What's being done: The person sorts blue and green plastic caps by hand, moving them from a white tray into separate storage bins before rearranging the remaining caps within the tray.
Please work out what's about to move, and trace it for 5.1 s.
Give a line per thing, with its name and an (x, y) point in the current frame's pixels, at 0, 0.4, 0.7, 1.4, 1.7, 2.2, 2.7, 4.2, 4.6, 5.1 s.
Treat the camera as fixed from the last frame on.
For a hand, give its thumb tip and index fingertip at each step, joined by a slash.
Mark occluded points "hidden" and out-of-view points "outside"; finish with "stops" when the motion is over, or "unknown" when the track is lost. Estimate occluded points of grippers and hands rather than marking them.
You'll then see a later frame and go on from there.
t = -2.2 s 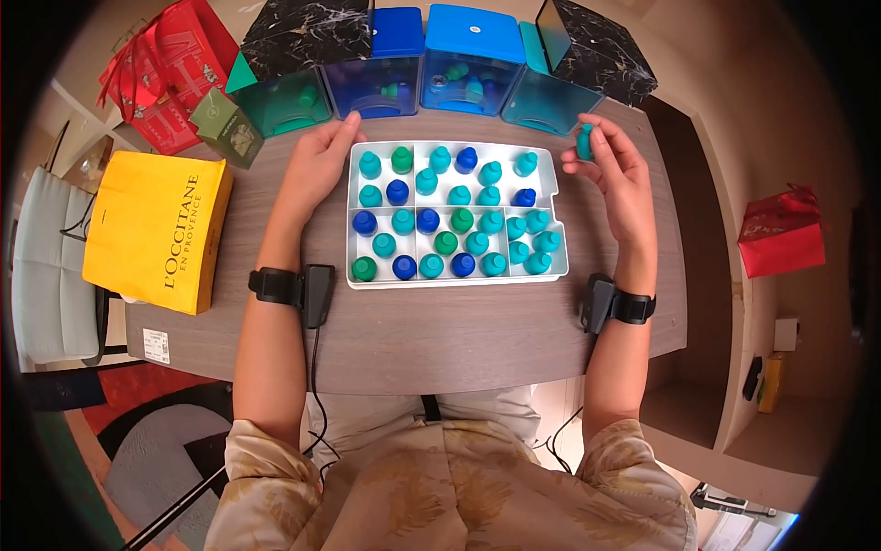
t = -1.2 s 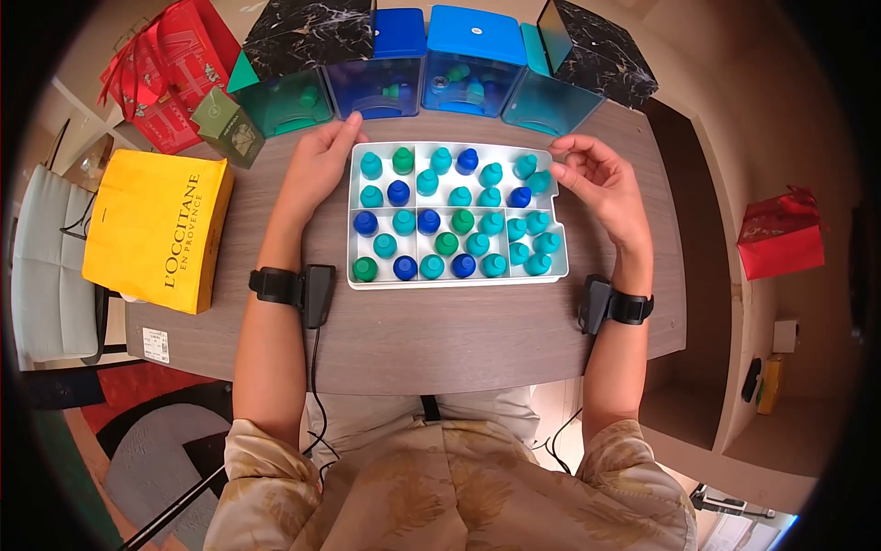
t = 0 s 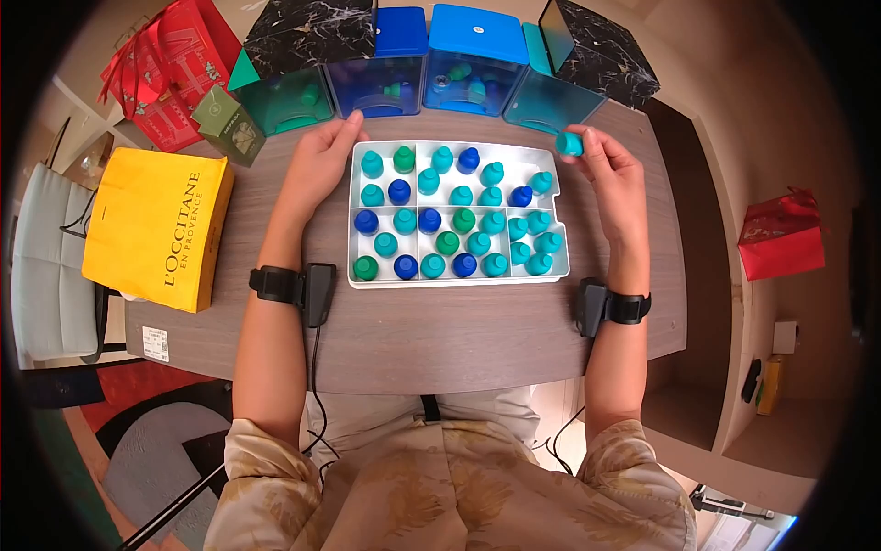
teal plastic cap: (541, 182) (541, 182) (541, 182) (541, 182) (541, 182) (549, 166) (577, 146) (527, 185) stops
teal plastic cap: (569, 143) (588, 138) (569, 144) (564, 141) (514, 166) stops
dark blue plastic cap: (520, 197) (520, 197) (520, 197) (520, 197) (520, 197) (520, 197) (520, 197) (562, 150) stops
right hand: (582, 137)/(570, 127) (573, 143)/(574, 119) (575, 142)/(575, 122) (558, 158)/(565, 128) (539, 163)/(546, 135) (561, 158)/(561, 147) (568, 149)/(573, 125) (577, 141)/(564, 132) (566, 147)/(571, 129) (555, 158)/(562, 127)

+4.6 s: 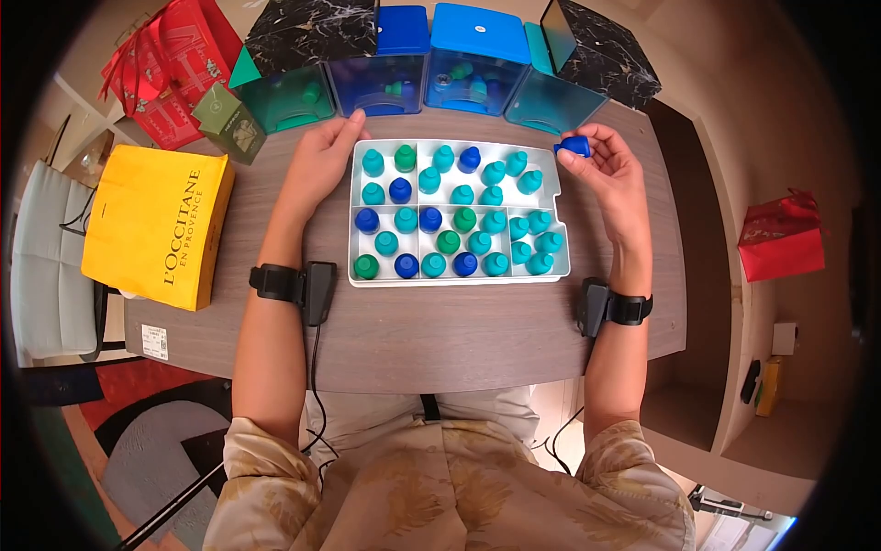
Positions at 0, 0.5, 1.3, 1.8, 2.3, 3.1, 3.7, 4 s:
dark blue plastic cap: (574, 146) (567, 146) (536, 168) stops
teal plastic cap: (540, 220) (540, 220) (540, 220) (574, 153) (557, 158) (512, 196) stops
teal plastic cap: (519, 227) (519, 227) (519, 227) (519, 227) (519, 227) (519, 227) (577, 160) (570, 149)
right hand: (568, 147)/(572, 129) (557, 158)/(563, 127) (547, 225)/(546, 204) (575, 154)/(572, 134) (550, 174)/(553, 140) (528, 238)/(521, 214) (563, 160)/(564, 141) (557, 165)/(563, 137)

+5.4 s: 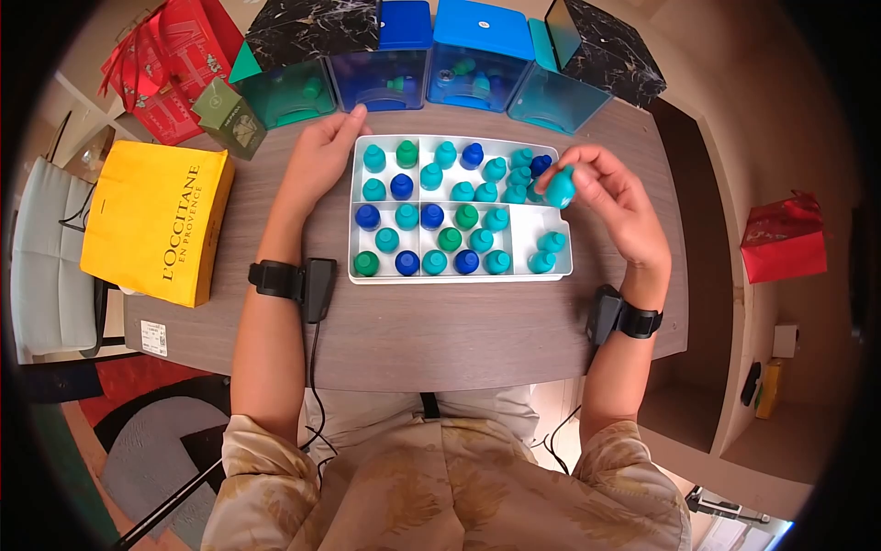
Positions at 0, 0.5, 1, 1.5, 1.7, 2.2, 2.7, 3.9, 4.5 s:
teal plastic cap: (560, 187) (570, 95) (553, 117) (515, 150) (497, 157) stops
teal plastic cap: (496, 219) (496, 219) (496, 219) (496, 219) (496, 219) (502, 212) (549, 99) (455, 170) (455, 170)
right hand: (572, 178)/(557, 166) (553, 101)/(562, 74) (542, 124)/(540, 100) (524, 142)/(519, 120) (524, 164)/(517, 138) (508, 213)/(507, 194) (546, 68)/(527, 65) (505, 199)/(489, 173) (486, 255)/(480, 234)

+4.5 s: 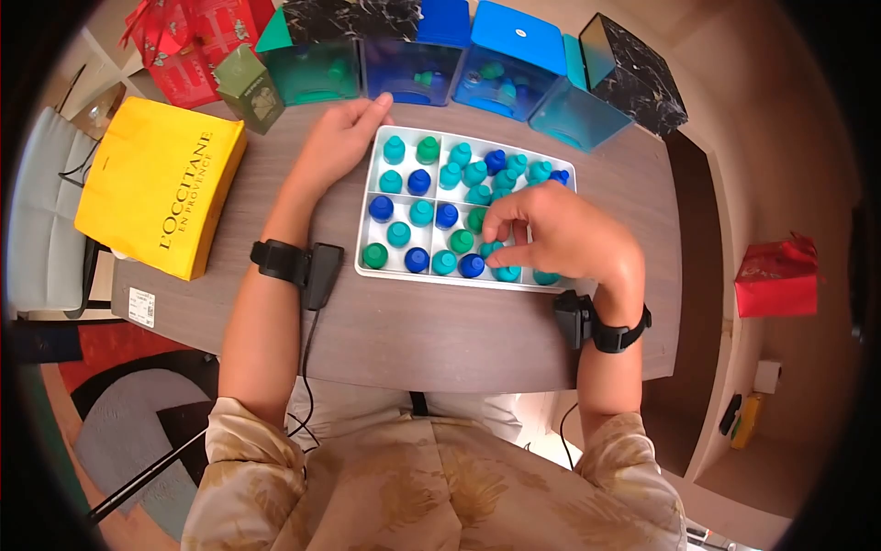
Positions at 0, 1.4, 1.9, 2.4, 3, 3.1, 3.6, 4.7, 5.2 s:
teal plastic cap: (491, 251) (563, 175) (553, 162) (561, 167) stops
teal plastic cap: (421, 214) (421, 214) (421, 214) (421, 214) (421, 214) (421, 214) (421, 214) (418, 128) hidden
left hand: (387, 98)/(384, 130) (388, 98)/(386, 132) (413, 99)/(401, 98) (429, 131)/(430, 107) (414, 178)/(420, 159) (415, 169)/(419, 151) (413, 175)/(417, 157) (417, 121)/(410, 102) (446, 201)/(454, 180)
right hand: (499, 261)/(495, 239) (556, 160)/(550, 140) (556, 179)/(548, 152) (595, 168)/(597, 138) (642, 188)/(641, 136) (644, 189)/(643, 136) (641, 189)/(640, 134) (648, 198)/(648, 138) (651, 203)/(650, 141)

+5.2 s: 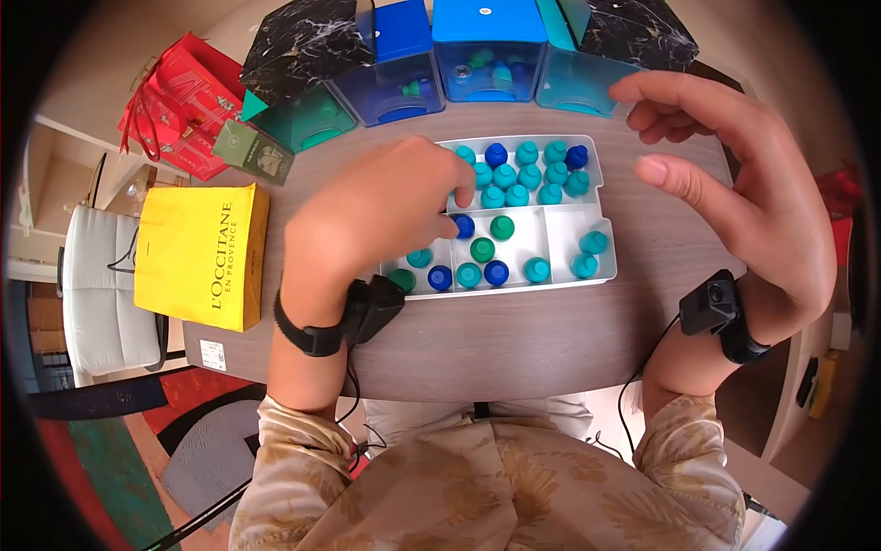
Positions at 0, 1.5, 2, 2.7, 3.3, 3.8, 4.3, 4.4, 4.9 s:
teal plastic cap: hidden (414, 171) (413, 177) (412, 185) (411, 191) hidden hidden hidden hidden
dark blue plastic cap: (463, 226) (463, 226) (466, 228) (429, 181) stops
green plastic cap: (482, 249) (482, 249) (482, 249) (482, 249) (482, 249) (482, 249) (467, 174) (459, 169) (468, 200)
left hand: (447, 218)/(450, 194) (411, 181)/(410, 153) (456, 225)/(462, 206) (405, 163)/(411, 139) (418, 166)/(419, 159) (457, 227)/(468, 207) (457, 183)/(465, 161) (449, 172)/(458, 149) (456, 180)/(463, 155)

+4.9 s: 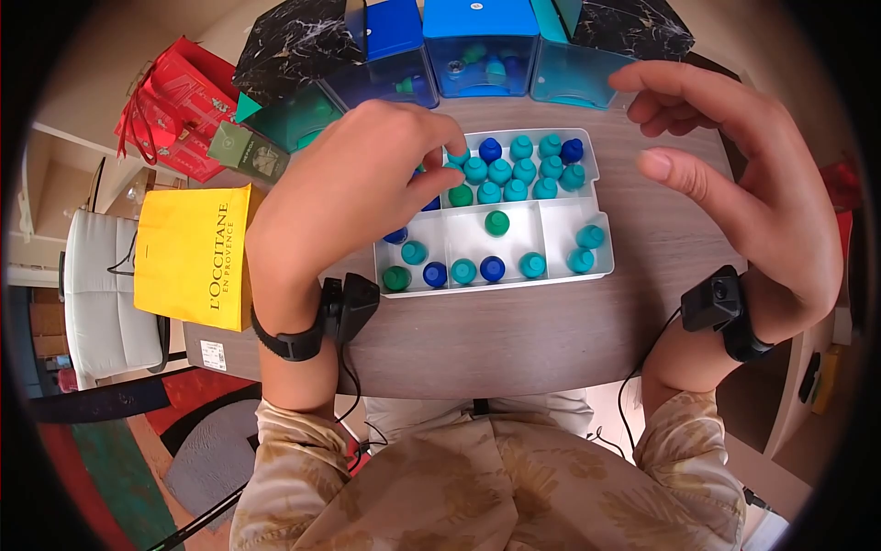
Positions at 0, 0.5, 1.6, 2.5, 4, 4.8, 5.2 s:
green plastic cap: (497, 222) (505, 227) (433, 158) (478, 141) (476, 168) (473, 171) (477, 179)
left hand: (447, 175)/(453, 150) (487, 227)/(495, 211) (413, 157)/(419, 129) (486, 163)/(474, 130) (478, 172)/(492, 150) (474, 180)/(489, 159) (490, 272)/(501, 256)

